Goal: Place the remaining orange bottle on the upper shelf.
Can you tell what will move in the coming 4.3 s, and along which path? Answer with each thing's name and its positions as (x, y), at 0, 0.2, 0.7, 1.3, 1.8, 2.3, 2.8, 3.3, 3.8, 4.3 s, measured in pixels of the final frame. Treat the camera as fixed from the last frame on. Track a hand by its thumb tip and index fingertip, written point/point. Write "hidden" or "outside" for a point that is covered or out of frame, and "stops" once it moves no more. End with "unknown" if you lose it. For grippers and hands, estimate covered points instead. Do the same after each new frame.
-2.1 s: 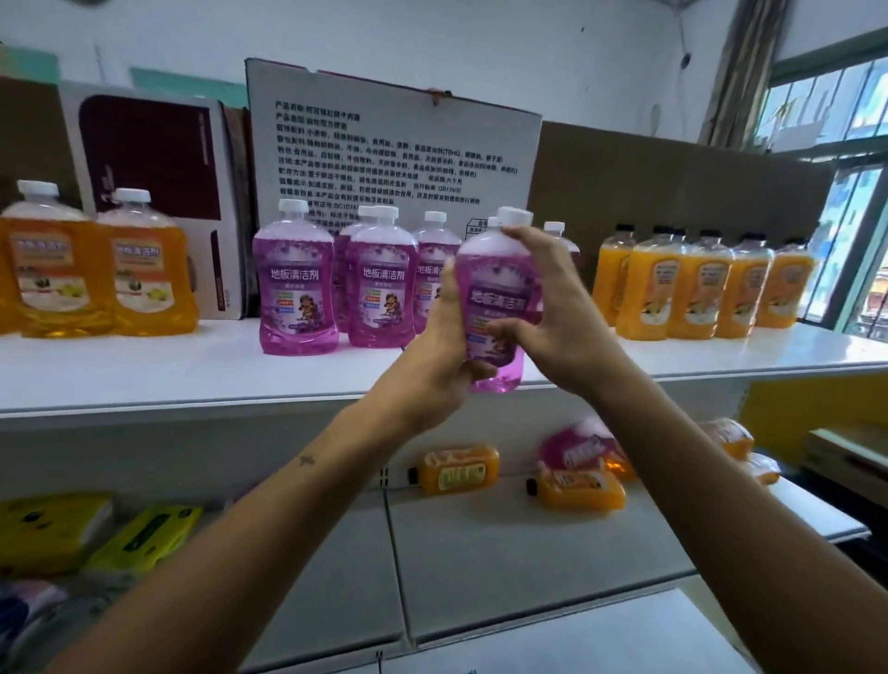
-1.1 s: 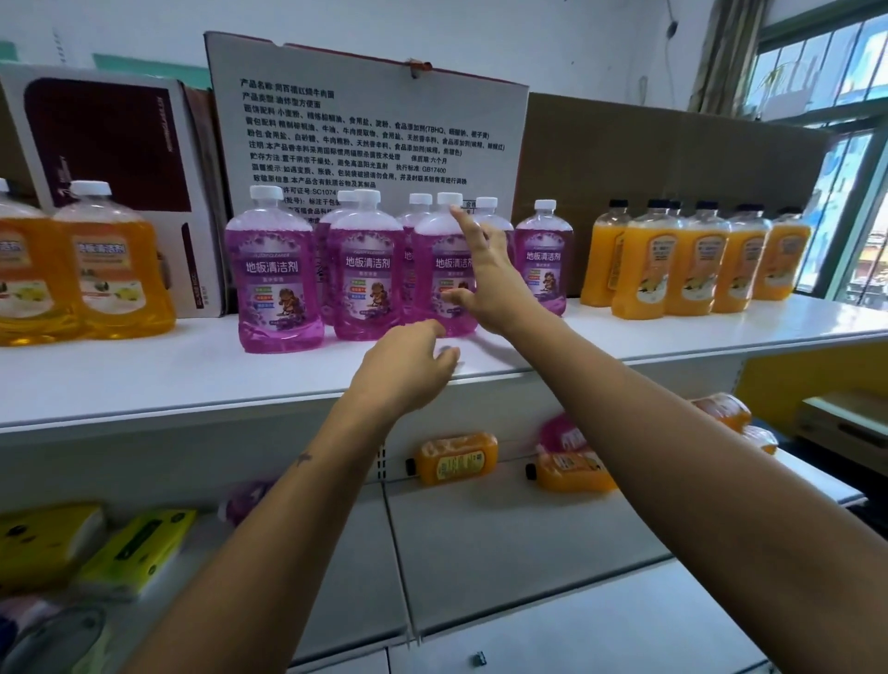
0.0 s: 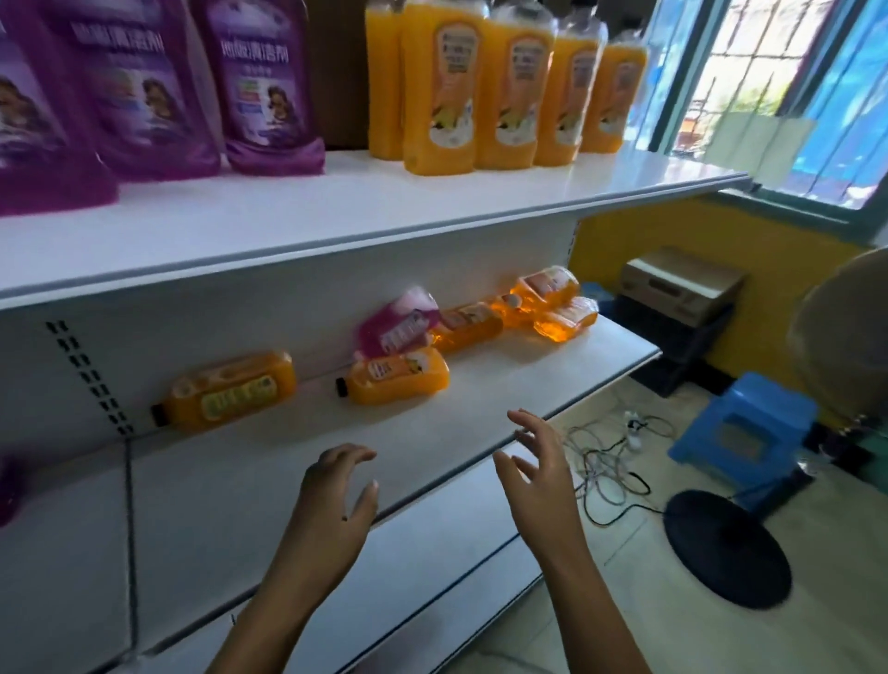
orange bottle with black cap: (395, 377) (395, 377) (400, 371) (398, 397) (368, 436) (371, 452) (503, 339) (725, 144) (776, 89) (657, 95)
left hand: (375, 479)/(381, 450) (362, 449)/(360, 420) (372, 397)/(376, 349) (387, 423)/(376, 373) (339, 424)/(321, 400) (339, 420)/(325, 388) (506, 443)/(465, 309) (716, 259)/(649, 70) (742, 174)/(719, 34) (648, 172)/(620, 140)
right hand: (497, 449)/(506, 413) (459, 421)/(461, 382) (423, 386)/(408, 345) (414, 392)/(416, 369) (372, 445)/(387, 411) (368, 454)/(406, 403) (520, 372)/(613, 249) (663, 197)/outside (727, 128)/outside (637, 125)/(670, 29)

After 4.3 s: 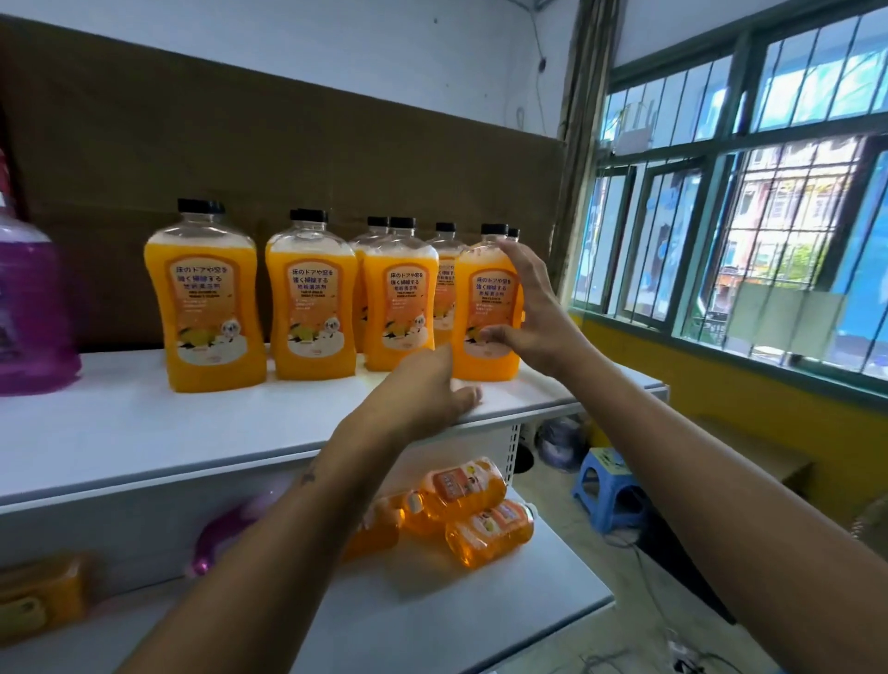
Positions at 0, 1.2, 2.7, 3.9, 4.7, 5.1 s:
orange bottle with black cap: (487, 306) (469, 293) stops
orange bottle with black cap: (42, 598) (42, 598) outside outside outside outside
left hand: (484, 387)/(464, 346) (458, 385)/(455, 364) outside outside unknown
right hand: (484, 331)/(497, 245) (488, 359)/(478, 326) (21, 638)/outside outside outside outside

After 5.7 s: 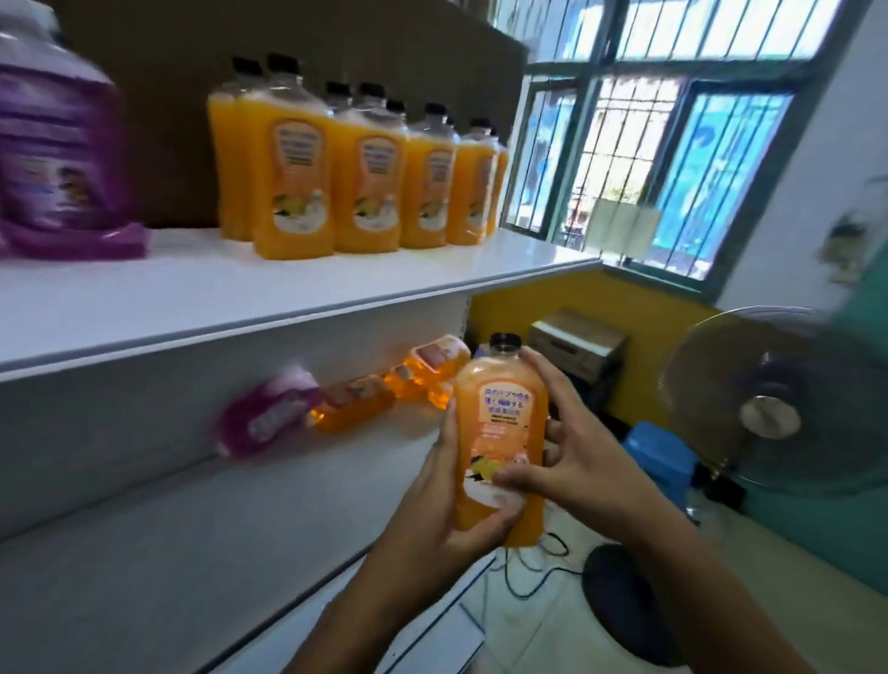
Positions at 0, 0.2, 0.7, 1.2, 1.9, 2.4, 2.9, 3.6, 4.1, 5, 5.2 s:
orange bottle with black cap: (499, 442) (566, 359) (584, 200) (516, 201) (483, 189) (478, 214) (478, 214) (478, 214) (478, 214) (478, 214) hidden
orange bottle with white cap: (447, 393) (447, 393) (447, 393) (447, 393) (447, 393) (447, 393) (447, 393) (459, 394) (478, 421) (352, 452) (261, 503)
left hand: (527, 496)/(451, 385) (606, 406)/(536, 301) (614, 242)/(578, 157) (536, 255)/(522, 229) (533, 251)/(521, 257) (550, 345)/(549, 325) (506, 425)/(499, 397) (465, 412)/(453, 373) (509, 441)/(456, 402) (399, 459)/(321, 437) (325, 507)/(213, 491)
right hand: (489, 480)/(519, 347) (576, 386)/(609, 267) (597, 227)/(638, 140) (534, 222)/(555, 152) (502, 217)/(515, 147) (598, 320)/(594, 287) (534, 416)/(533, 390) (462, 372)/(469, 367) (483, 401)/(487, 387) (362, 428)/(353, 362) (276, 495)/(246, 396)

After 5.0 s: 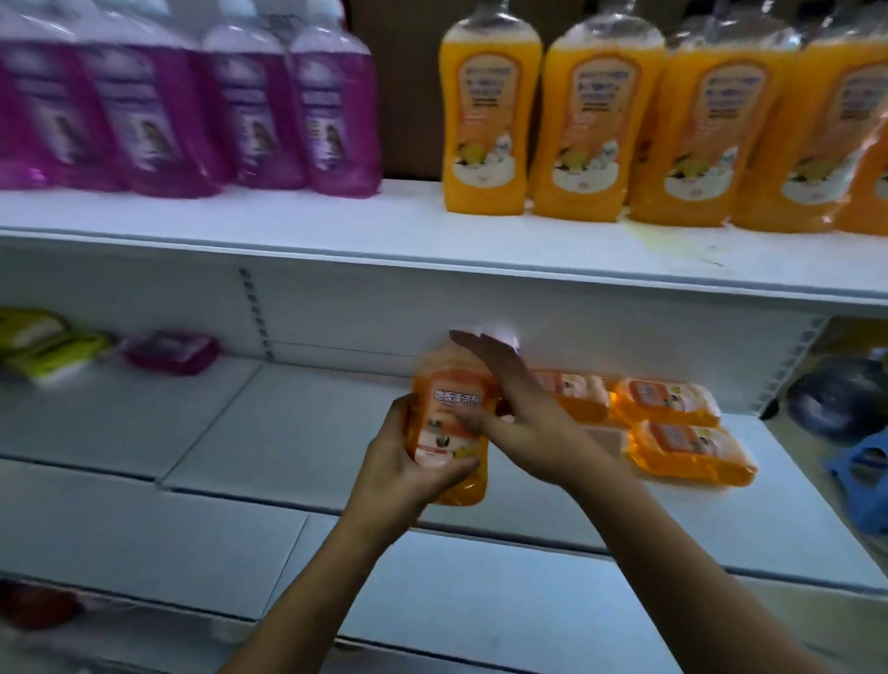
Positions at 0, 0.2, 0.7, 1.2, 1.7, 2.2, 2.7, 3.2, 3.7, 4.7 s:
orange bottle with white cap: (451, 424) (337, 413) outside outside outside outside outside outside outside hidden
left hand: (480, 459)/(436, 395) (374, 449)/(324, 385) outside outside outside outside outside outside outside outside
right hand: (449, 402)/(457, 330) (328, 409)/(324, 316) outside outside outside outside outside outside outside outside

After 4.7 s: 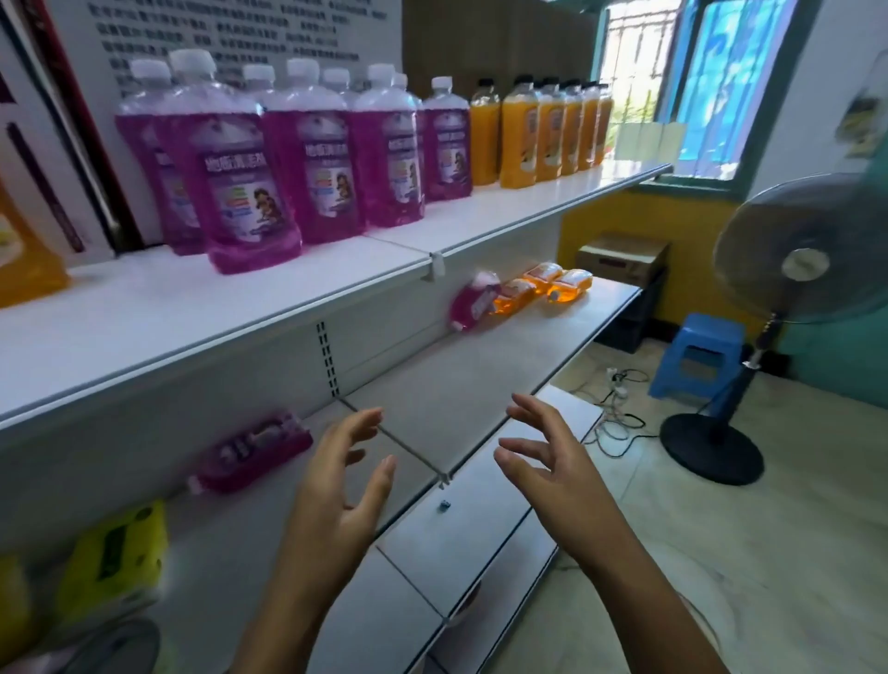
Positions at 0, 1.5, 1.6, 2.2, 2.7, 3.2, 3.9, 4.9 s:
purple floor cleaner bottle: (253, 453) (344, 471) (384, 478) (555, 317) (540, 141) (467, 149) (442, 147) (451, 144)
left hand: (394, 457)/(389, 415) (310, 435)/(283, 410) (357, 427)/(332, 402) (614, 395)/(534, 279) (551, 214)/(512, 92) (475, 216)/(446, 126) (468, 209)/(460, 211) (546, 331)/(537, 318)
right hand: (498, 445)/(515, 393) (380, 498)/(371, 446) (406, 509)/(396, 424) (585, 342)/(584, 216) (544, 179)/(568, 56) (474, 186)/(478, 88) (459, 187)/(452, 87) (557, 320)/(548, 296)

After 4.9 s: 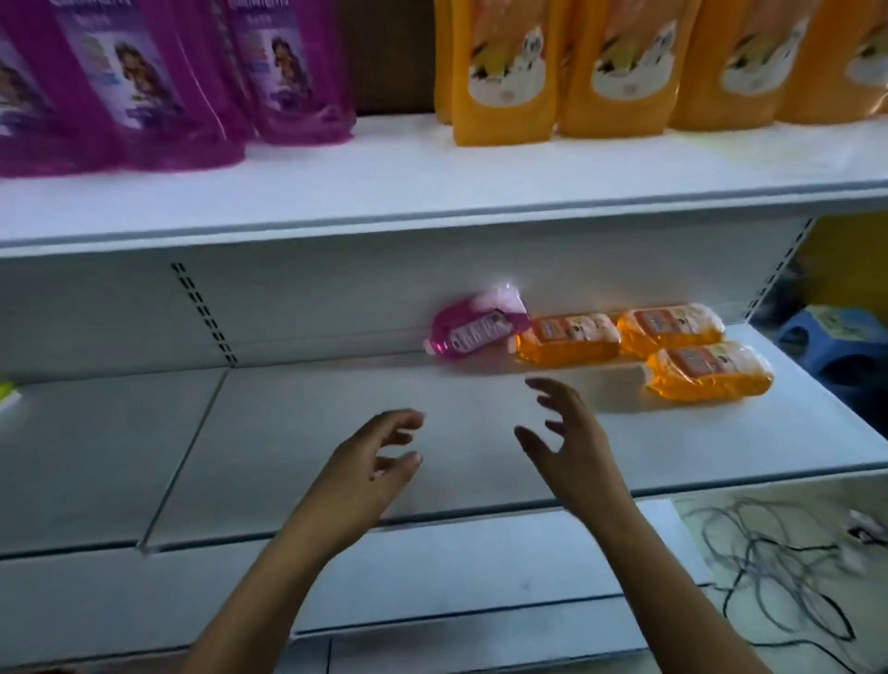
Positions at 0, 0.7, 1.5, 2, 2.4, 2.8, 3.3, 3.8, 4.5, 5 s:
purple floor cleaner bottle: (477, 324) (478, 343) (433, 413) (232, 480) outside outside (244, 5) (268, 6) (304, 63) hidden
left hand: (419, 448)/(426, 415) (460, 369)/(452, 330) (420, 432)/(415, 415) (266, 526)/(187, 447) outside unknown
right hand: (515, 432)/(525, 381) (515, 365)/(514, 316) (434, 412)/(437, 370) (212, 504)/(194, 381) outside unknown

